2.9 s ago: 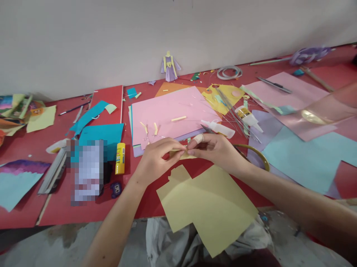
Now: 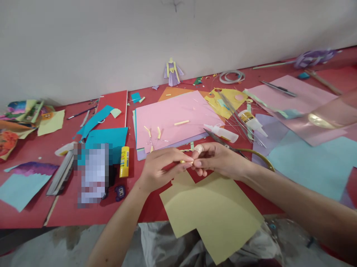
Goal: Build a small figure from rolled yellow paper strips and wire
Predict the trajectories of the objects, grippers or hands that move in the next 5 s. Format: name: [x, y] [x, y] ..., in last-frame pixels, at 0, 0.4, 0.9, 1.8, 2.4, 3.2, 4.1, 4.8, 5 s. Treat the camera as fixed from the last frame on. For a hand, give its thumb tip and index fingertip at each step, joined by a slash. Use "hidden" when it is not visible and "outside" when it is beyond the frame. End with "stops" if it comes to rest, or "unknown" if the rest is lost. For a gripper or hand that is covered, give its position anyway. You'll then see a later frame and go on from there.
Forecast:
long rolled yellow paper tube: [186, 162] [189, 153] [188, 155] [191, 152] [194, 157] [195, 177] [190, 144] [208, 149] [205, 148]
left hand: [190, 165]/[194, 163] [186, 154]/[190, 151] [185, 151]/[187, 140] [204, 171]/[194, 134] [200, 170]/[190, 143] [202, 179]/[209, 173] [157, 142]/[154, 130] [162, 137]/[164, 136] [157, 143]/[158, 141]
right hand: [193, 164]/[193, 163] [192, 154]/[192, 157] [189, 159]/[192, 167] [191, 157]/[193, 163] [193, 165]/[194, 174] [191, 174]/[189, 182] [195, 148]/[197, 157] [212, 150]/[203, 151] [211, 149]/[199, 149]

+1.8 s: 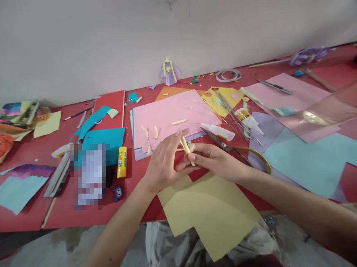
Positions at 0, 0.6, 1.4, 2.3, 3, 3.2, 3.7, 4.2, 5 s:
long rolled yellow paper tube: [187, 151] [189, 156] [191, 175] [187, 143] [204, 148] [200, 147] [196, 149] stops
wire figure with yellow paper limbs: [152, 137] [152, 137] [152, 137] [154, 135] [156, 137] [148, 143] [144, 156] [150, 163] [152, 164]
left hand: [201, 169]/[190, 133] [196, 168]/[184, 141] [197, 177]/[204, 172] [155, 141]/[151, 130] [158, 137]/[160, 136] [152, 142]/[154, 141] [155, 157]/[154, 153] [158, 163]/[162, 161] [160, 163]/[165, 160]
right hand: [187, 155]/[190, 162] [189, 163]/[191, 173] [188, 173]/[186, 181] [192, 146]/[194, 156] [208, 148]/[199, 150] [207, 147]/[195, 148] [202, 149]/[190, 146] stops

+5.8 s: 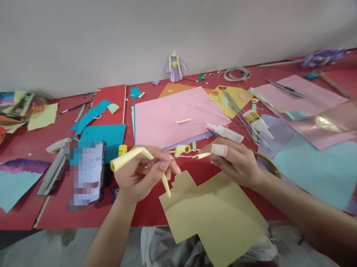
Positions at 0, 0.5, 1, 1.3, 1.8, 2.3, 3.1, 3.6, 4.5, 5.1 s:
long rolled yellow paper tube: [204, 156] [198, 149] [193, 149] [191, 152] [191, 157] [188, 155] [187, 155] [187, 157] [191, 153] [191, 153]
wire figure with yellow paper limbs: [158, 161] [160, 145] [173, 145] [171, 146] [171, 150] [168, 151] [166, 149] [167, 150] [165, 147] [166, 147]
white glue bottle: [228, 133] [228, 133] [228, 133] [228, 133] [228, 133] [228, 133] [228, 133] [228, 133] [228, 133] [232, 124]
left hand: [167, 162]/[172, 160] [164, 148]/[169, 145] [179, 149]/[180, 146] [182, 149]/[183, 142] [184, 151]/[186, 152] [182, 152]/[182, 152] [182, 150]/[179, 153] [184, 152]/[180, 153] [181, 148]/[176, 148] [181, 147]/[178, 148]
right hand: [212, 155]/[200, 155] [206, 154]/[207, 163] [202, 151]/[214, 164] [200, 153]/[209, 163] [198, 156]/[199, 168] [196, 156]/[205, 169] [195, 156]/[204, 167] [193, 159]/[199, 166] [221, 128]/[226, 122] [229, 120]/[228, 123]

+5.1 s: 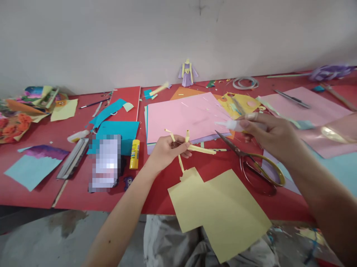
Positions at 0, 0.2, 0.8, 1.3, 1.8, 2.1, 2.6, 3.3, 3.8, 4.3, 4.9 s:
long rolled yellow paper tube: [202, 150] [205, 147] [200, 135] [205, 147] [218, 155] [219, 158] [219, 158] [215, 156] [218, 155] [221, 158] [224, 163]
wire figure with yellow paper limbs: [179, 143] [179, 142] [174, 136] [183, 144] [194, 150] [195, 151] [195, 151] [196, 152] [195, 151] [196, 152] [200, 155]
white glue bottle: [242, 126] [237, 132] [234, 135] [265, 121] [244, 142] [242, 146] [240, 146] [239, 146] [241, 136] [246, 138] [242, 137]
left hand: [193, 143]/[189, 145] [193, 142]/[192, 144] [187, 133]/[186, 134] [195, 142]/[193, 144] [211, 149]/[208, 153] [213, 151]/[211, 154] [211, 151]/[210, 155] [211, 151]/[210, 154] [210, 150]/[207, 152] [214, 153]/[208, 156] [219, 157]/[213, 161]
right hand: [239, 123]/[237, 126] [232, 129]/[231, 130] [228, 131]/[224, 133] [277, 107]/[268, 129] [233, 141]/[229, 140] [231, 144]/[229, 143] [228, 146]/[226, 143] [227, 145]/[227, 142] [237, 130]/[230, 132] [244, 122]/[238, 135] [241, 122]/[237, 136]

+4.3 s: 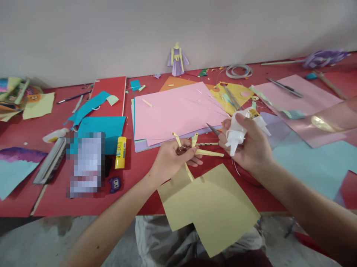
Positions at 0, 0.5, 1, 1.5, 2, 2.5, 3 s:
long rolled yellow paper tube: [210, 154] [214, 159] [215, 163] [218, 165] [220, 165] [218, 165] [206, 157]
wire figure with yellow paper limbs: [185, 148] [188, 151] [191, 153] [193, 154] [192, 154] [190, 153] [186, 149]
white glue bottle: [237, 131] [233, 130] [232, 132] [232, 135] [232, 138] [235, 145] [240, 150]
left hand: [203, 148]/[197, 151] [208, 153]/[202, 157] [207, 156]/[203, 159] [209, 156]/[205, 161] [209, 156]/[206, 160] [209, 156]/[205, 160] [206, 152]/[201, 156]

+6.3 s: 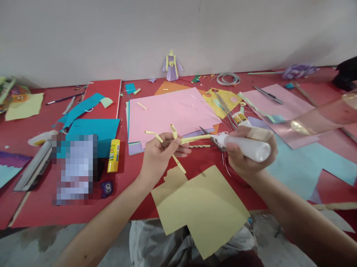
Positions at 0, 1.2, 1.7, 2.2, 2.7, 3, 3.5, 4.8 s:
long rolled yellow paper tube: [196, 138] [192, 144] [192, 146] [193, 147] [196, 148] [197, 147] [193, 147] [193, 149]
wire figure with yellow paper limbs: [168, 142] [168, 143] [168, 144] [168, 148] [166, 144] [166, 143] [166, 148] [168, 153]
white glue bottle: [244, 146] [198, 155] stops
left hand: [182, 137]/[181, 140] [183, 139]/[182, 141] [184, 141]/[185, 142] [190, 151]/[184, 146] [188, 144]/[183, 146] [187, 143]/[183, 145] [188, 147]/[183, 148] [186, 150]/[189, 145]
right hand: [220, 142]/[231, 135] [202, 144]/[198, 142] [202, 145]/[200, 145] [202, 148]/[200, 147] [203, 149]/[198, 148] [200, 152]/[197, 146] [199, 148]/[200, 149] [197, 150]/[198, 156]

